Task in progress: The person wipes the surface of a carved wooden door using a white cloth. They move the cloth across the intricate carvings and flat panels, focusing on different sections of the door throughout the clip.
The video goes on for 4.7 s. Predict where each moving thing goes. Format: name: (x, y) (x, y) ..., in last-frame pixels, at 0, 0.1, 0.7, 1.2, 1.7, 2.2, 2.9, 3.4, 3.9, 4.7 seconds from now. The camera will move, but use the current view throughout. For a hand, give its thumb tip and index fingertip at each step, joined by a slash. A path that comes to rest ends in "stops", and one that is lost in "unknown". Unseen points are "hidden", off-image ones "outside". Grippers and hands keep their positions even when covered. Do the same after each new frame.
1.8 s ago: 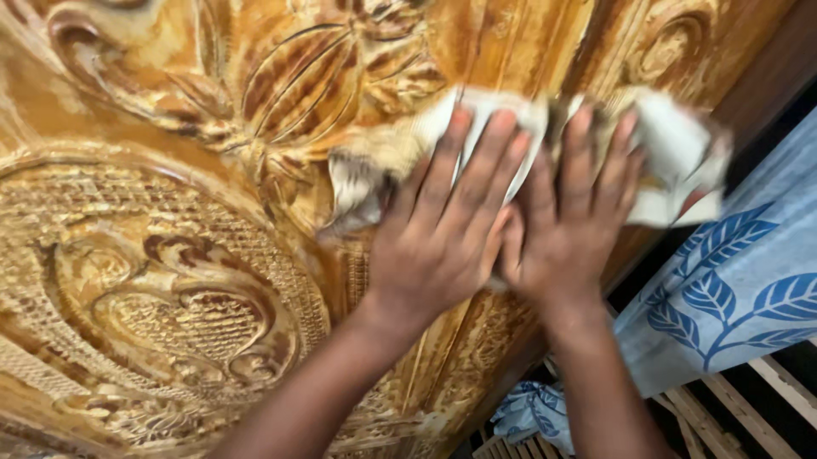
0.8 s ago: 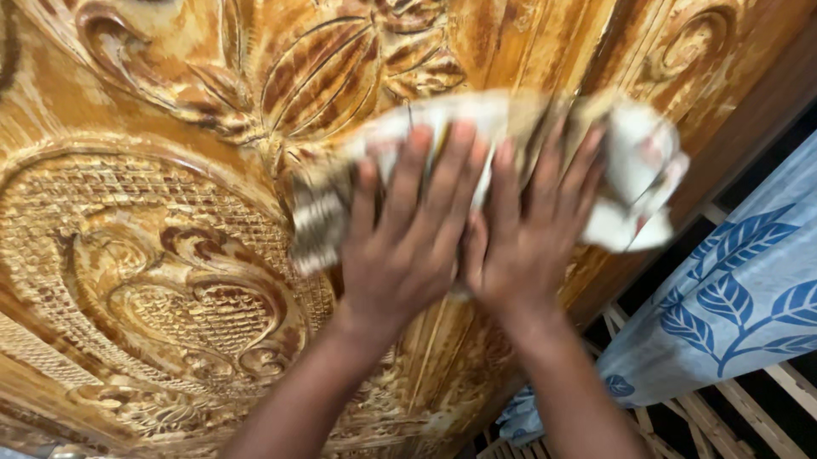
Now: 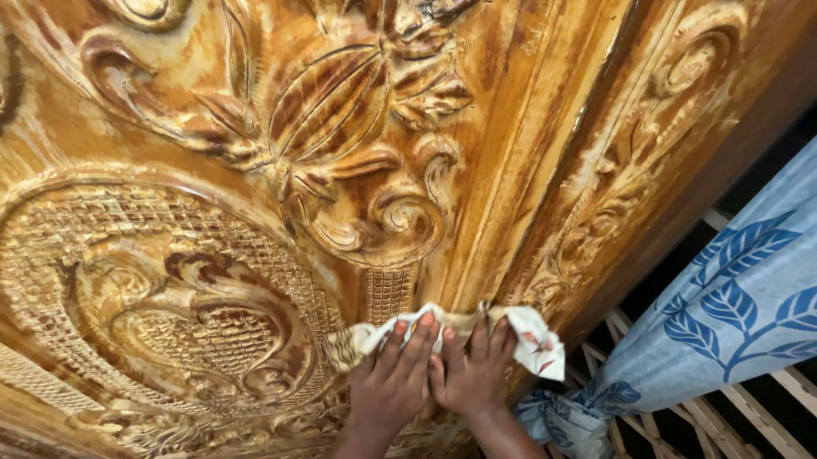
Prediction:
white patterned cloth: (449, 338) (443, 349) (579, 84) (533, 258) (516, 307) (618, 103) (473, 336) (537, 100) (469, 296) (435, 293)
left hand: (426, 357)/(433, 322) (422, 367)/(428, 332) (547, 122)/(573, 26) (516, 290)/(530, 233) (498, 323)/(515, 277) (539, 148)/(567, 55) (450, 352)/(464, 312) (493, 116)/(521, 21) (434, 316)/(448, 269) (404, 319)/(415, 275)
right hand: (434, 354)/(451, 325) (429, 361)/(445, 333) (561, 107)/(604, 14) (524, 281)/(551, 233) (507, 313)/(531, 272) (575, 131)/(600, 34) (468, 354)/(484, 311) (518, 136)/(564, 27) (448, 312)/(480, 269) (418, 310)/(445, 274)

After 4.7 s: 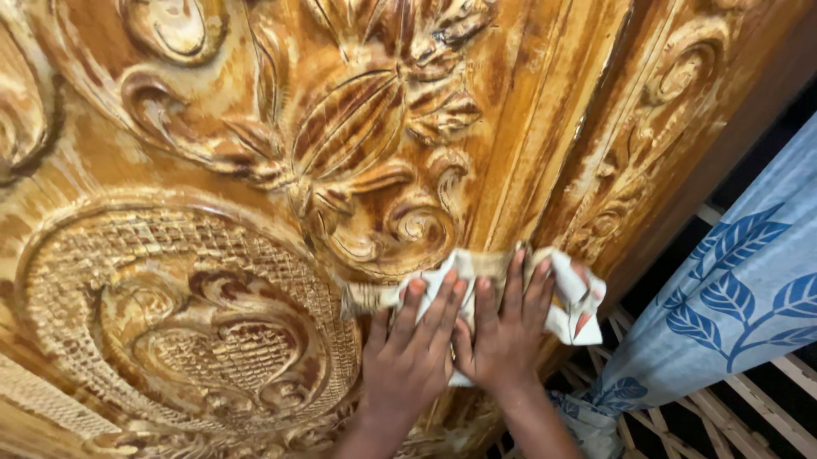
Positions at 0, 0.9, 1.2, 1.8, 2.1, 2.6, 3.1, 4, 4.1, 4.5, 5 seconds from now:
white patterned cloth: (475, 300) (461, 312) (485, 283) (527, 267) (581, 140) (507, 316) (534, 262) (518, 336) (535, 319) (615, 163) (523, 353)
left hand: (446, 326)/(455, 283) (440, 336)/(456, 294) (452, 303)/(470, 265) (496, 301)/(509, 253) (554, 170)/(571, 96) (477, 346)/(489, 304) (506, 303)/(512, 255) (499, 372)/(504, 329) (510, 350)/(518, 308) (579, 211)/(594, 147) (502, 384)/(506, 343)
right hand: (458, 317)/(486, 281) (452, 315)/(482, 282) (470, 288)/(509, 253) (525, 287)/(545, 241) (578, 173)/(620, 92) (498, 342)/(524, 304) (520, 284)/(542, 241) (513, 353)/(545, 312) (526, 335)/(559, 289) (605, 196)/(632, 123) (519, 361)/(551, 329)

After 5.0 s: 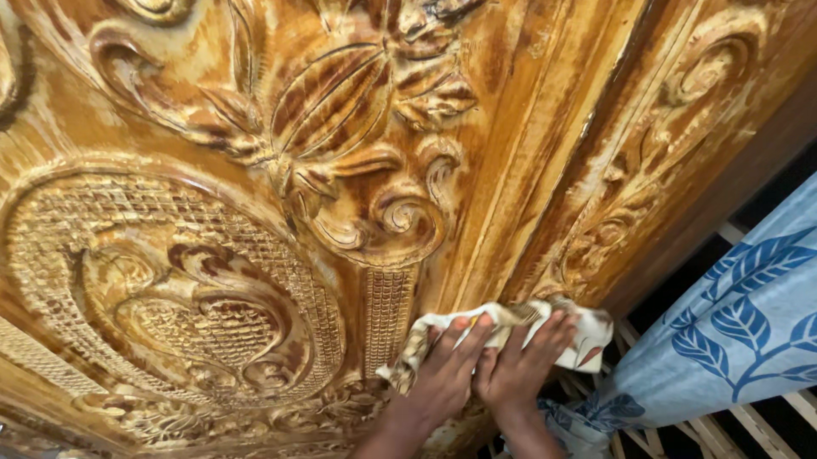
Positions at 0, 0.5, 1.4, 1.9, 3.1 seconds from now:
white patterned cloth: (498, 338) (519, 232) (478, 309) (599, 108) (552, 199)
left hand: (473, 366)/(483, 325) (500, 263)/(506, 207) (459, 334)/(470, 294) (548, 155)/(571, 81) (520, 247)/(531, 188)
right hand: (493, 345)/(528, 317) (525, 245)/(561, 192) (473, 327)/(496, 291) (584, 135)/(628, 49) (537, 220)/(567, 164)

